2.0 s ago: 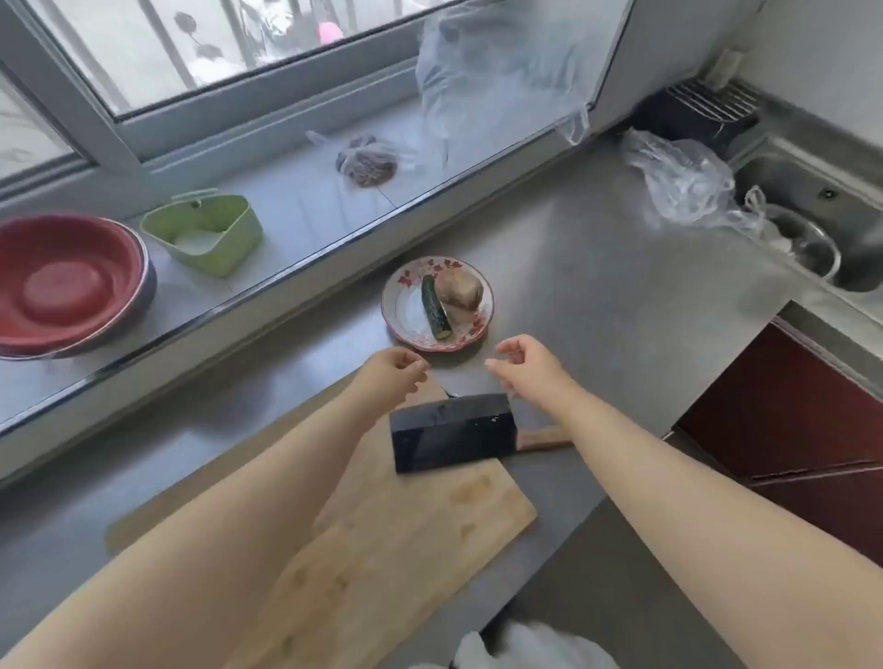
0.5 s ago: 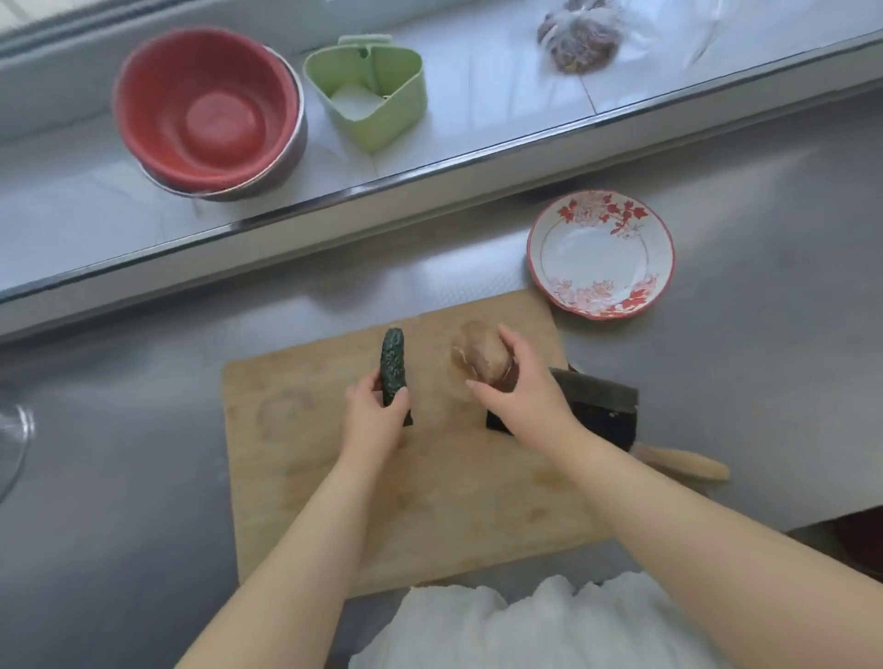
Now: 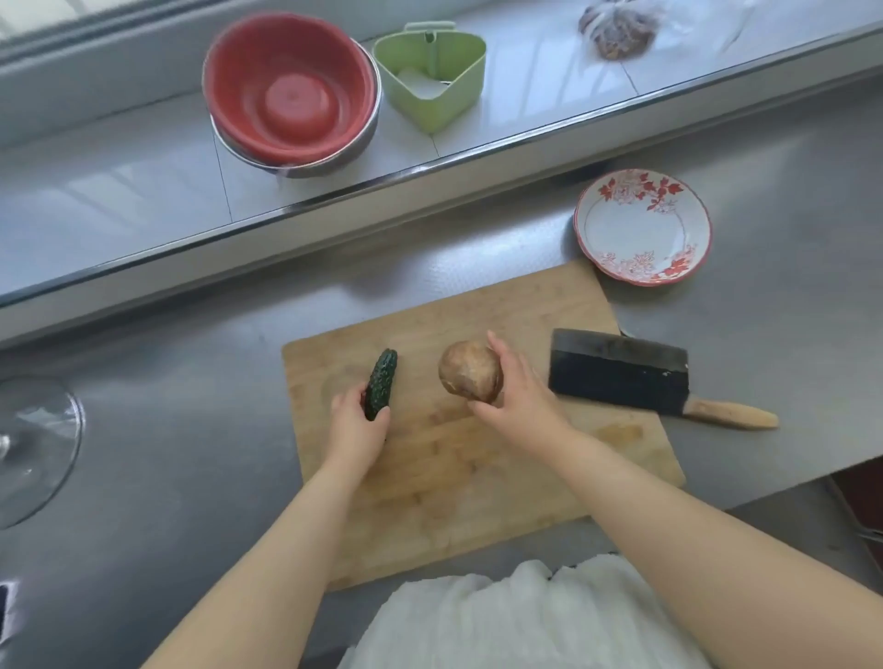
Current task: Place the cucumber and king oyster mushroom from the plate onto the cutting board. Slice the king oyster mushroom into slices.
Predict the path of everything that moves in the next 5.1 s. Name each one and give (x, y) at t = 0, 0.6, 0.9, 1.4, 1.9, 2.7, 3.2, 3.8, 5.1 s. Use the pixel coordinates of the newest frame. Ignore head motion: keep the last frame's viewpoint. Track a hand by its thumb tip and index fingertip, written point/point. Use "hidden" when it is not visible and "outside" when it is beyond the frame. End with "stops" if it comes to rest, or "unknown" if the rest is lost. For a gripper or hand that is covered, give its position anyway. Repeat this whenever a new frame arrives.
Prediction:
king oyster mushroom: (469, 370) (483, 382) (504, 375) (512, 372) (506, 375) (498, 377) (497, 376) (496, 373) (461, 392)
cleaver with wooden handle: (628, 372) (628, 372) (623, 373) (617, 369) (580, 319) (506, 357) (498, 358) (494, 359) (516, 372)
left hand: (386, 404)/(367, 381) (487, 379)/(463, 364) (499, 378)/(486, 363) (503, 375)/(496, 362) (494, 375)/(492, 371) (494, 375)/(502, 381) (497, 376)/(500, 381) (498, 369)/(492, 375) (469, 422)/(430, 355)
right hand: (468, 400)/(489, 328) (594, 377)/(607, 346) (671, 390)/(697, 369) (640, 409)/(670, 365) (620, 368)/(609, 408) (547, 437)/(532, 422) (537, 435)/(535, 417) (536, 435)/(533, 429) (545, 435)/(542, 438)

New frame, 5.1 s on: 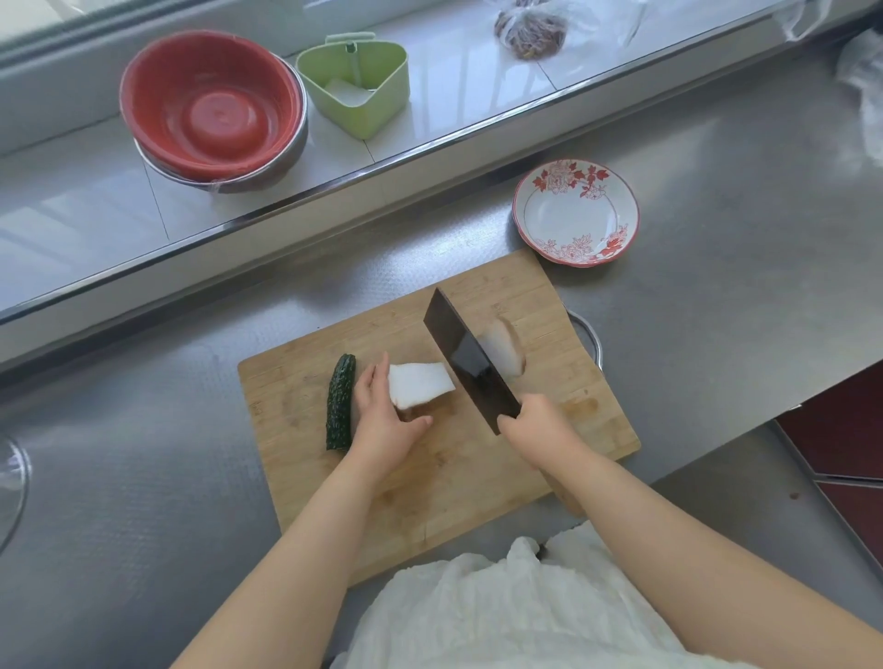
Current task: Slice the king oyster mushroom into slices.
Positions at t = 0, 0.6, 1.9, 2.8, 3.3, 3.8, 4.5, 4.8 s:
king oyster mushroom: (417, 385) (415, 380) (427, 424) (434, 417) stops
cleaver with wooden handle: (472, 361) (495, 372) (437, 405) (431, 392) (451, 379) (428, 401) (429, 396) (446, 384)
left hand: (430, 414)/(385, 354) (402, 384)/(400, 374) (439, 413)/(429, 414) (439, 410)/(430, 413) (437, 411)/(431, 416) stops
right hand: (503, 417)/(501, 420) (526, 427)/(514, 424) (507, 456)/(487, 439) (503, 455)/(484, 446) (486, 425)/(493, 434) (502, 461)/(483, 451) (497, 460)/(486, 459) (491, 434)/(496, 445)

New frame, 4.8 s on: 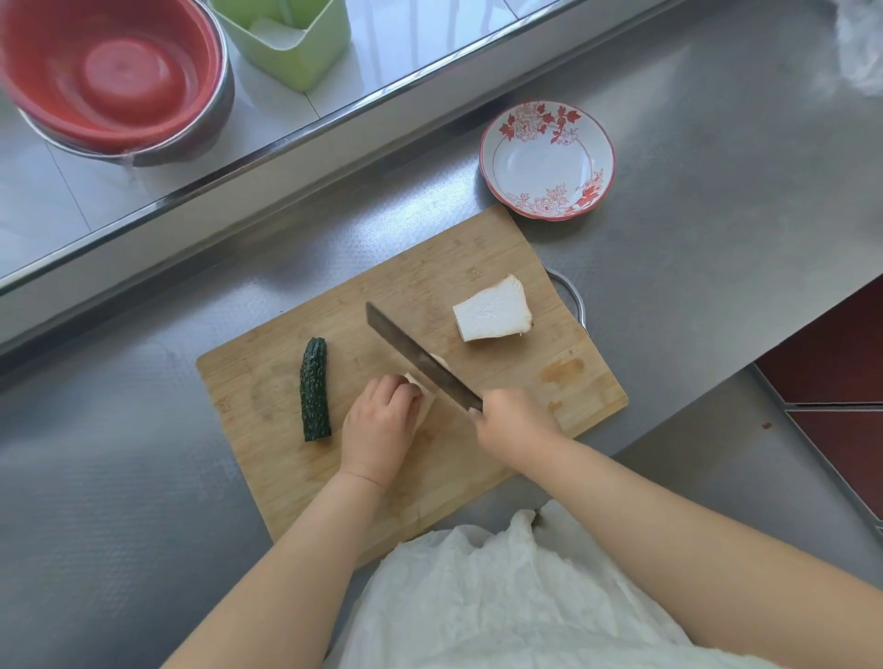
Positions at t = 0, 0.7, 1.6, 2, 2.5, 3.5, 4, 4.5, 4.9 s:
cleaver with wooden handle: (425, 360) (403, 377) (395, 383) (395, 376) (395, 372) (396, 383) (393, 375) (405, 380) (394, 387)
right hand: (477, 408)/(483, 418) (487, 438)/(474, 436) (475, 431)/(465, 430) (477, 436)/(463, 432) (472, 430)/(462, 429) (474, 443)/(463, 437) (468, 433)/(461, 432) (463, 430)/(466, 437) (467, 448)/(459, 447)

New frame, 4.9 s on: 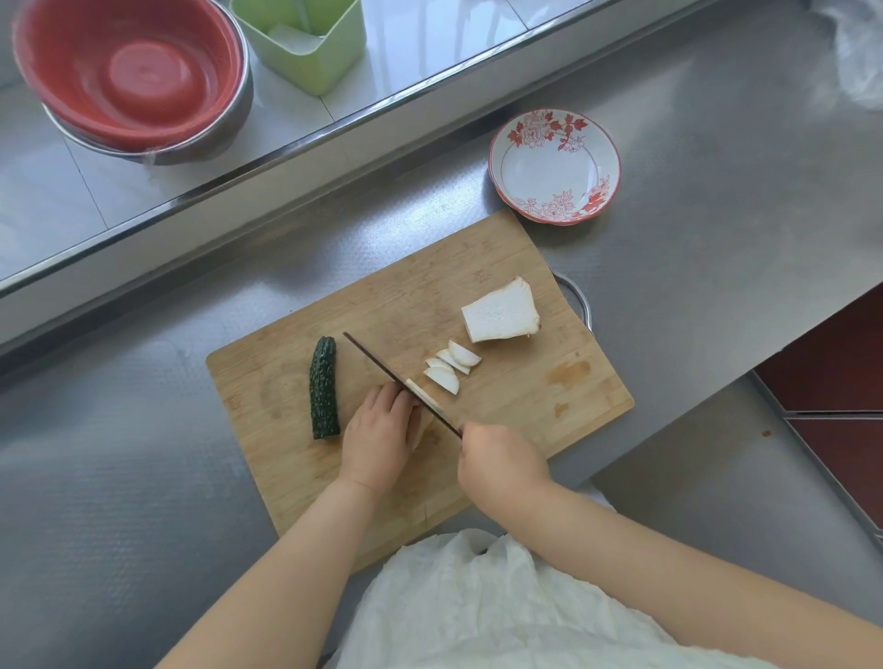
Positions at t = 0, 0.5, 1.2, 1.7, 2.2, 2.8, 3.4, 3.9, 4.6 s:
cleaver with wooden handle: (404, 386) (402, 378) (403, 396) (402, 389) (433, 368) (405, 399) (403, 389) (427, 382) (398, 394)
right hand: (476, 447)/(469, 446) (474, 440)/(467, 436) (478, 452)/(472, 451) (477, 452)/(470, 448) (465, 420)/(474, 432) (475, 456)/(471, 457) (475, 454)/(468, 450) (466, 439)/(474, 454) (470, 456)/(463, 454)

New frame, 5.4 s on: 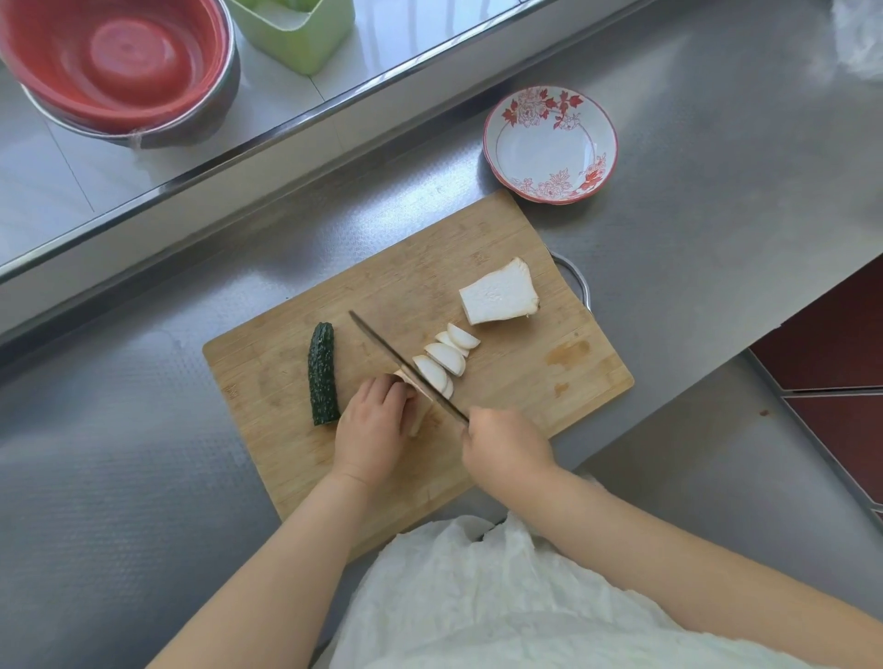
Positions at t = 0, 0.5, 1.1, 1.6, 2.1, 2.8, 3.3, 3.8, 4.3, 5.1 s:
cleaver with wooden handle: (410, 368) (394, 376) (428, 357) (396, 389) (390, 379) (425, 358) (431, 373) (414, 387) (410, 385) (432, 359)
left hand: (410, 398)/(404, 398) (407, 398)/(397, 399) (409, 397)/(404, 404) (406, 400)/(396, 401) (403, 400)/(395, 403) (421, 441)/(399, 399) (427, 436)/(411, 405) (419, 407)/(414, 401) stops
right hand: (471, 426)/(470, 432) (468, 440)/(464, 437) (459, 412)/(468, 421) (470, 437)/(461, 434) (460, 441)/(458, 438) (463, 409)/(471, 424) (485, 416)/(492, 428) (497, 425)/(495, 429) (496, 434)/(488, 436) (478, 410)/(488, 425)

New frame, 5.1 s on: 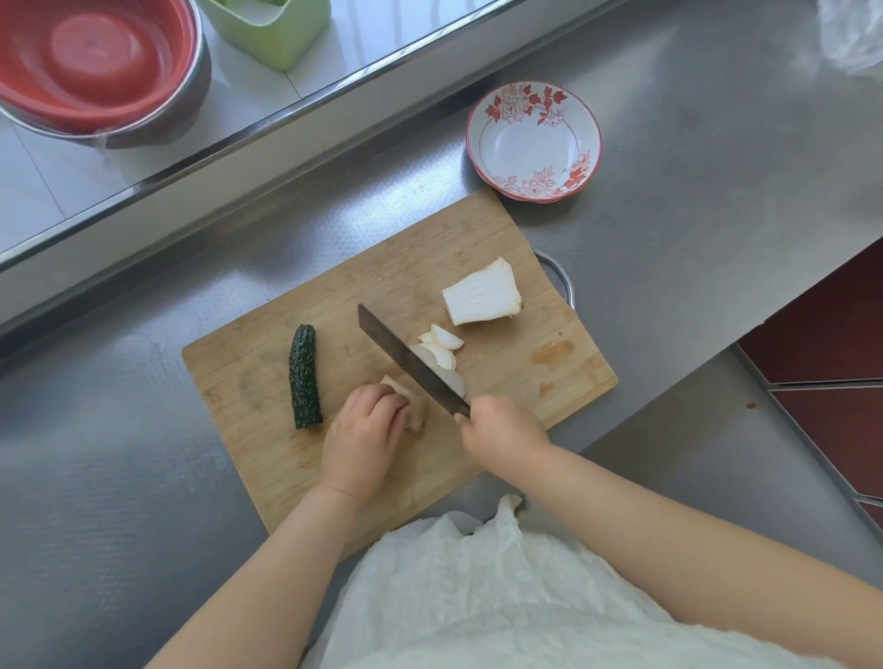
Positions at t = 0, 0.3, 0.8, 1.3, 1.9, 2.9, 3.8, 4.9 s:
cleaver with wooden handle: (414, 361) (393, 393) (388, 391) (406, 368) (395, 388) (422, 362) (411, 373) (408, 375)
left hand: (405, 406)/(398, 406) (401, 409)/(394, 403) (402, 406)/(394, 399) (404, 405)/(398, 406) (403, 406)/(393, 406) (407, 408)/(399, 403) (418, 412)/(382, 380) (410, 397)/(404, 402)
right hand: (461, 412)/(471, 427) (475, 436)/(470, 437) (476, 437)/(467, 441) (458, 413)/(470, 419) (466, 433)/(468, 436) (460, 407)/(476, 419) (477, 406)/(480, 413) (480, 413)/(481, 419)

